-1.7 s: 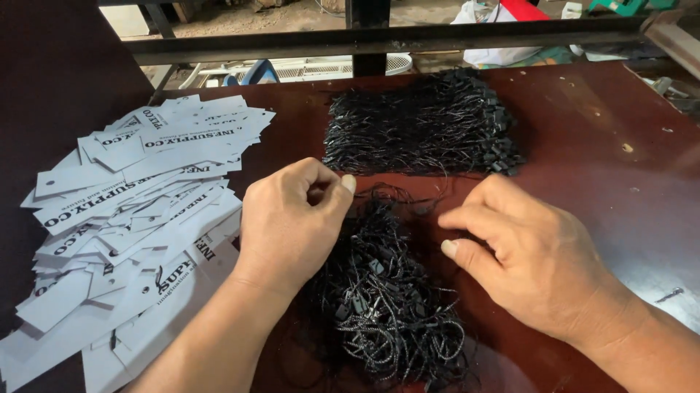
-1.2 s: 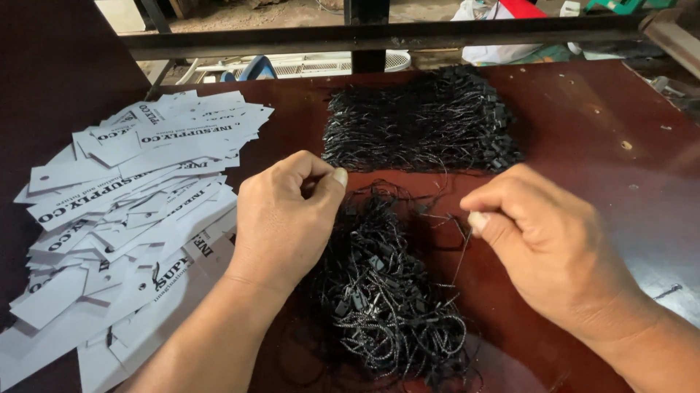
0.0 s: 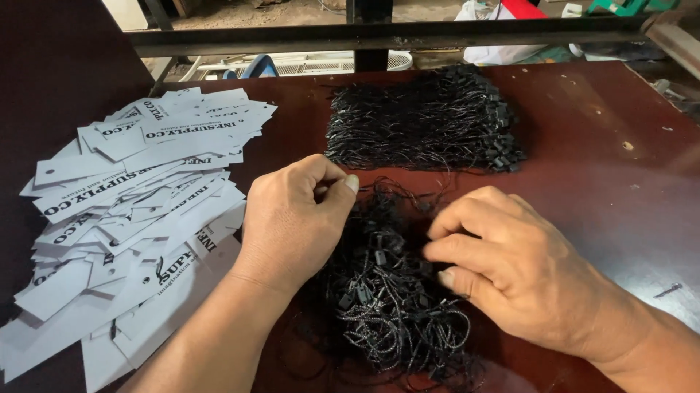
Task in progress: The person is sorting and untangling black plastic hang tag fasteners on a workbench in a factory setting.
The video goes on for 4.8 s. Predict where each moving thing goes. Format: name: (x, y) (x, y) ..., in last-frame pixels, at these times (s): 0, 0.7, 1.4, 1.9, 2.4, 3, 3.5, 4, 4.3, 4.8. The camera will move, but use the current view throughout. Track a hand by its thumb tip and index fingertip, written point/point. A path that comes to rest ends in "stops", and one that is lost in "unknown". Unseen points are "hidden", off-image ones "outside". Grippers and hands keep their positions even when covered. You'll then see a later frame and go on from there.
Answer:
black string tag fastener: (435, 273) (456, 229) (478, 183) (449, 188) (436, 172) (428, 151) (425, 122) hidden hidden hidden
left hand: (347, 181)/(345, 204) (361, 175)/(361, 185) (417, 200)/(416, 244) (355, 204)/(371, 217) (356, 154)/(381, 149) (326, 155)/(332, 169) (329, 134)/(338, 143) (385, 163)/(379, 177) (402, 215)/(382, 224) (398, 218)/(381, 231)
right hand: (439, 271)/(429, 258) (476, 227)/(489, 221) (556, 163)/(530, 155) (554, 181)/(536, 184) (513, 181)/(489, 196) (532, 142)/(518, 138) (515, 120)/(512, 116) (511, 179)/(496, 167) (525, 240)/(507, 237) (531, 236)/(528, 243)

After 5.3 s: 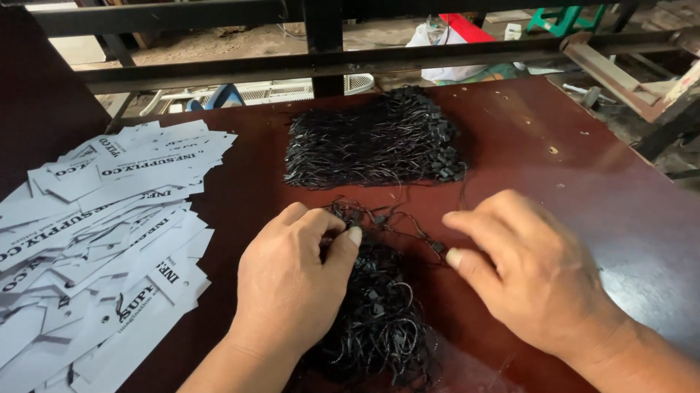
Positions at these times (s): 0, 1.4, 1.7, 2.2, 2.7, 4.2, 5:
black string tag fastener: (421, 234) (426, 189) (431, 199) (407, 195) (388, 169) hidden hidden
left hand: (352, 232)/(342, 246) (326, 170)/(353, 197) (460, 223)/(457, 187) (332, 205)/(331, 233) (298, 173)/(282, 195) (332, 236)/(337, 248) (334, 235)/(347, 247)
right hand: (454, 247)/(451, 220) (500, 163)/(498, 157) (439, 202)/(438, 196) (481, 180)/(466, 179) (471, 148)/(473, 154) (410, 255)/(389, 220) (400, 249)/(383, 207)

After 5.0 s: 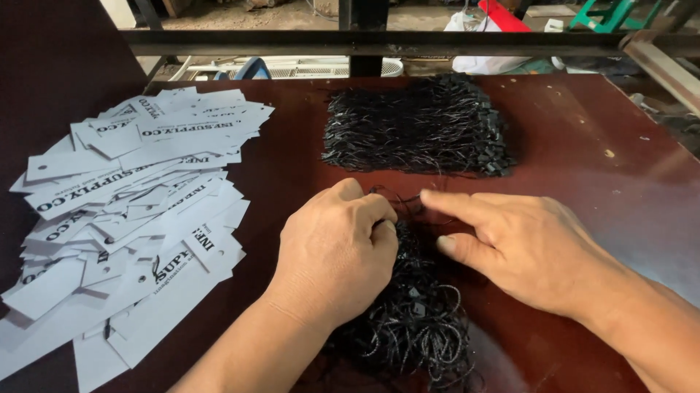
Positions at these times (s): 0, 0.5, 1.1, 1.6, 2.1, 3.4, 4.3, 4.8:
black tag fastener with square lock: (416, 205) (416, 205) (416, 205) (436, 187) (462, 181) (500, 181) stops
black string tag fastener: hidden hidden hidden hidden hidden (441, 217) (446, 222) (464, 223)
left hand: (375, 220)/(385, 233) (382, 222)/(387, 204) (381, 219)/(380, 231) (378, 240)/(397, 241) (380, 240)/(397, 239) (364, 165)/(366, 195) (404, 222)/(398, 223) (398, 218)/(395, 225)
right hand: (442, 241)/(425, 195) (463, 240)/(451, 218) (455, 214)/(455, 177) (477, 199)/(459, 186) (484, 199)/(469, 174) (452, 240)/(463, 248) (467, 226)/(467, 233) (493, 216)/(492, 221)

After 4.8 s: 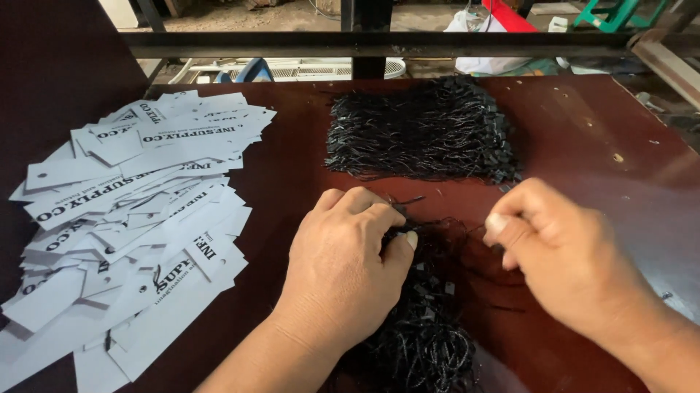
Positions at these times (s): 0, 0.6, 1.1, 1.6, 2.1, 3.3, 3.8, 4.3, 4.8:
tangled heap of black tag fasteners: (409, 310) (409, 310) (403, 305) (416, 290) (393, 263) (430, 285) (416, 278) stops
black string tag fastener: (470, 231) (495, 180) (507, 197) (518, 191) (526, 187) (471, 189) (429, 151) (422, 139) hidden
left hand: (404, 228)/(400, 235) (470, 210)/(468, 240) (449, 234)/(433, 246) (444, 235)/(411, 202) (318, 222)/(355, 197) (410, 193)/(407, 220) (327, 146)/(326, 170) (341, 139)/(343, 147) (328, 140)/(324, 158)
right hand: (500, 225)/(499, 230) (535, 148)/(527, 132) (579, 141)/(585, 129) unknown

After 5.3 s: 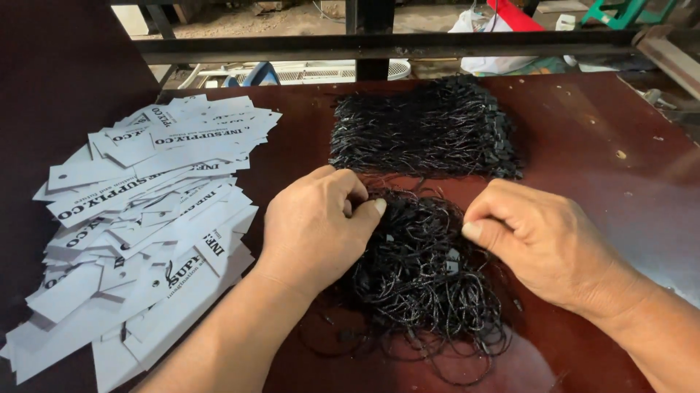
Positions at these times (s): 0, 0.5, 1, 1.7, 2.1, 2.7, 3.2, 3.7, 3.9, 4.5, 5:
black string tag fastener: (455, 227) (464, 205) (510, 178) (427, 182) (426, 143) hidden hidden hidden hidden hidden hidden
black string tag fastener: hidden hidden hidden hidden hidden hidden (470, 245) (473, 243) (474, 240) (479, 218) (499, 189)
left hand: (379, 203)/(359, 216) (421, 181)/(400, 134) (464, 200)/(441, 225) (327, 175)/(320, 198) (337, 144)/(332, 160) (380, 163)/(366, 181) (403, 223)/(379, 228) (401, 223)/(378, 229) (401, 224)/(378, 231) (417, 204)/(397, 197) (478, 207)/(477, 232)
right hand: (470, 222)/(478, 230) (493, 192)/(493, 193) (566, 144)/(563, 142) (529, 174)/(524, 175) (517, 142)/(515, 143) (500, 208)/(486, 189) (486, 240)/(492, 239) (494, 246)/(498, 245) (494, 236)/(507, 247) (518, 208)/(512, 208) (526, 166)/(524, 153)

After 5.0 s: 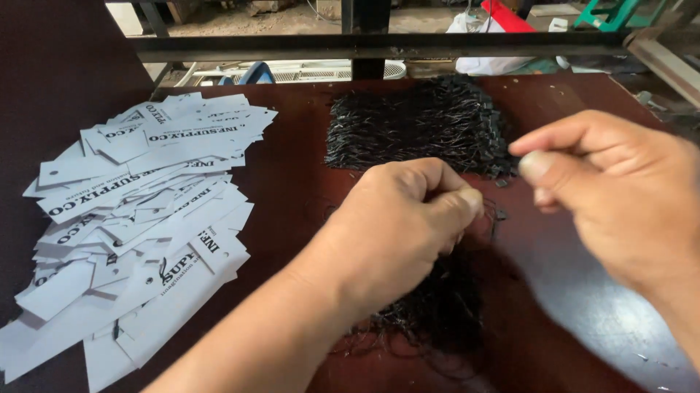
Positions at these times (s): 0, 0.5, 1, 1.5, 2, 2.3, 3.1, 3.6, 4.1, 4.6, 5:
tangled heap of black tag fasteners: (416, 273) (410, 267) (404, 268) (397, 270) stops
black string tag fastener: (497, 181) (480, 188) (494, 170) (510, 184) (485, 182) (509, 128) (426, 133) hidden hidden hidden hidden
black string tag fastener: hidden hidden hidden hidden hidden hidden hidden hidden (451, 236) (465, 223) (463, 213)
left hand: (475, 198)/(475, 224) (464, 175)/(463, 206) (443, 186)/(448, 185) (446, 210)/(454, 218) (463, 185)/(417, 127) (454, 160)/(451, 174) (343, 136)/(342, 135) (408, 214)/(388, 220) (403, 214)/(387, 220) (400, 213)/(385, 218) (402, 207)/(385, 220)
right hand: (523, 159)/(521, 146) (492, 212)/(472, 215) (540, 162)/(541, 153) (583, 149)/(586, 135) (516, 153)/(521, 135) (548, 105)/(560, 100) (509, 130)/(507, 125) (465, 256)/(459, 239) (466, 242)/(470, 241) (500, 229)/(478, 220) (518, 199)/(504, 206)

